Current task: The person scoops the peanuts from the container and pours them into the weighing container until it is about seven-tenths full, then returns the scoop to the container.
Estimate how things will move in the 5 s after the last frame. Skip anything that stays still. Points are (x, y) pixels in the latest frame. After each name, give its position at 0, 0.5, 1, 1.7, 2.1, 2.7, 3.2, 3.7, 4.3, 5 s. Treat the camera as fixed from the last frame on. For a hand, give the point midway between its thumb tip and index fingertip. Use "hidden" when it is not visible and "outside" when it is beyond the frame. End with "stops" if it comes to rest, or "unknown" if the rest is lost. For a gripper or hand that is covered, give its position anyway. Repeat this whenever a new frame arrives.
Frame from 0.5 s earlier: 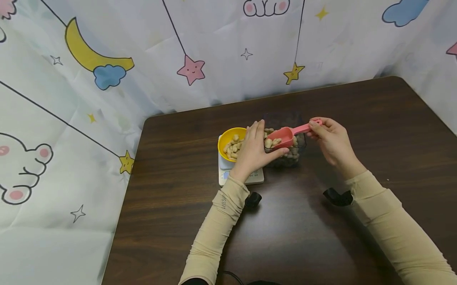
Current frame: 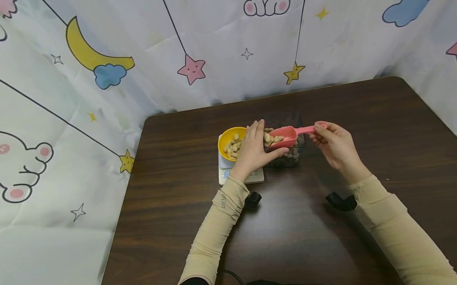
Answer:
pink plastic scoop: (290, 135) (292, 134) (292, 136) (294, 136) (297, 135) (298, 135) (299, 135) (297, 136) (297, 136) (293, 122)
scoopful of peanuts: (273, 139) (274, 137) (274, 140) (276, 139) (278, 138) (279, 137) (279, 136) (278, 138) (279, 138) (275, 125)
right hand: (317, 124) (320, 128) (319, 130) (321, 132) (324, 132) (326, 133) (325, 133) (323, 134) (323, 134) (320, 118)

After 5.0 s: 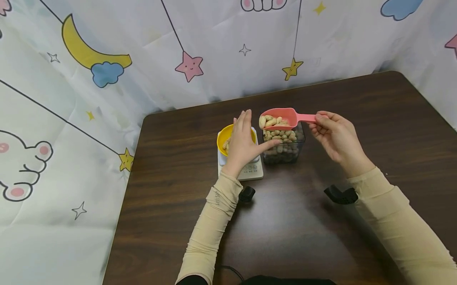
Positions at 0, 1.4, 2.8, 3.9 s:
pink plastic scoop: (291, 118) (259, 118) (253, 115) (288, 103)
scoopful of peanuts: (273, 121) (249, 126) (239, 140) hidden
left hand: (265, 124) (233, 139) (233, 136) (266, 122)
right hand: (318, 113) (281, 107) (276, 101) (317, 89)

